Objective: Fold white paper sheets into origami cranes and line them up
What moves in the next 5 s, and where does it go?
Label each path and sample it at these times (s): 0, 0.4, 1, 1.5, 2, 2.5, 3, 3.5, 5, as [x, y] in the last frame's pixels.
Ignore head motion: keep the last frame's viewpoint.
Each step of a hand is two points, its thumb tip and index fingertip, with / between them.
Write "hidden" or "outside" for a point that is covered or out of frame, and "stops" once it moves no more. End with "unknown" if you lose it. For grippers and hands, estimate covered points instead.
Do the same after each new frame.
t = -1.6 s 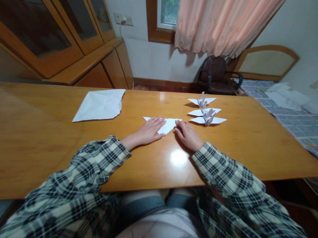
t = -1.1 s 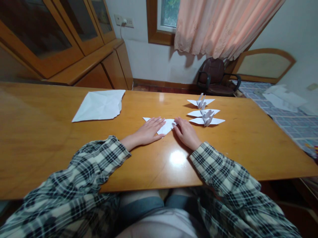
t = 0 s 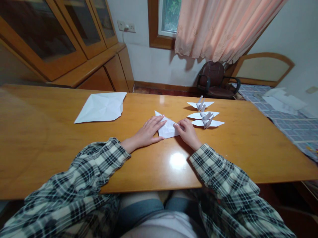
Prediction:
folded white paper sheet: [167, 127] [168, 115] [168, 120] [168, 122] [169, 125] [169, 124] [171, 127] [173, 126] [165, 124]
left hand: [164, 138]/[167, 121] [163, 125]/[160, 116] [159, 120]/[158, 124] [159, 121]/[158, 126] [160, 122]/[157, 130] [160, 122]/[157, 130] [161, 124]/[156, 132] [163, 126]/[163, 117] [163, 123]/[166, 123]
right hand: [175, 124]/[177, 128] [178, 120]/[178, 125] [177, 121]/[175, 124] [175, 125]/[170, 130] [174, 127]/[170, 130] [174, 126]/[173, 133] [171, 129]/[168, 127] [172, 128]/[170, 127] [176, 130]/[171, 114]

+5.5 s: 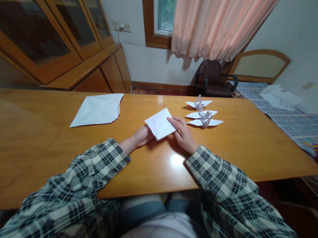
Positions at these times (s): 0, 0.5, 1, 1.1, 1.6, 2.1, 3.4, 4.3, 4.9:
folded white paper sheet: [161, 124] [161, 125] [164, 124] [164, 124] [162, 123] [160, 121] [167, 129] [165, 130] [168, 126]
left hand: [159, 120]/[165, 120] [157, 122]/[164, 122] [156, 127]/[163, 123] [158, 126]/[164, 122] [161, 127]/[162, 122] [161, 126]/[161, 121] [158, 123]/[161, 120] [160, 125]/[162, 127] [159, 123]/[160, 125]
right hand: [176, 130]/[167, 118] [178, 131]/[167, 121] [180, 130]/[170, 118] [179, 130]/[170, 119] [176, 132]/[168, 120] [177, 124]/[171, 122] [180, 122]/[171, 123] [179, 121]/[170, 125] [184, 118]/[174, 121]

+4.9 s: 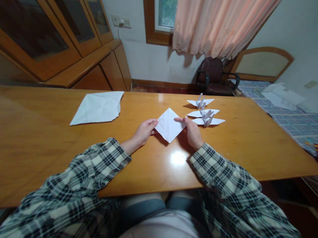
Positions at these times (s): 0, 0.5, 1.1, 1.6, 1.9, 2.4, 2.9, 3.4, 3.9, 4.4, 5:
left hand: [160, 121]/[161, 124] [157, 119]/[157, 121] [154, 119]/[154, 112] [165, 135]/[168, 125] [161, 130]/[165, 125] [160, 128]/[162, 127] [160, 131]/[162, 131] [161, 136]/[163, 136] [166, 141]/[169, 142] [166, 139]/[167, 139] [167, 139]/[172, 133]
right hand: [186, 116]/[175, 120] [186, 117]/[175, 120] [184, 117]/[175, 119] [177, 127]/[171, 122] [174, 128]/[170, 124] [176, 128]/[172, 125] [175, 129]/[172, 128] [175, 129]/[173, 130] [177, 125]/[174, 125] [173, 125]/[171, 123] [171, 126]/[171, 124]

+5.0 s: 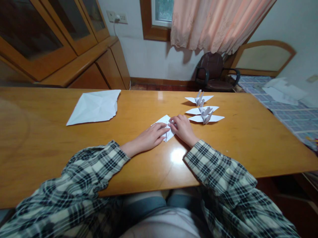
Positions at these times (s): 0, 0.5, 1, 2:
left hand: [165, 137]/[171, 131] [165, 138]/[170, 132] [164, 139]/[170, 138] [163, 138]/[171, 136]

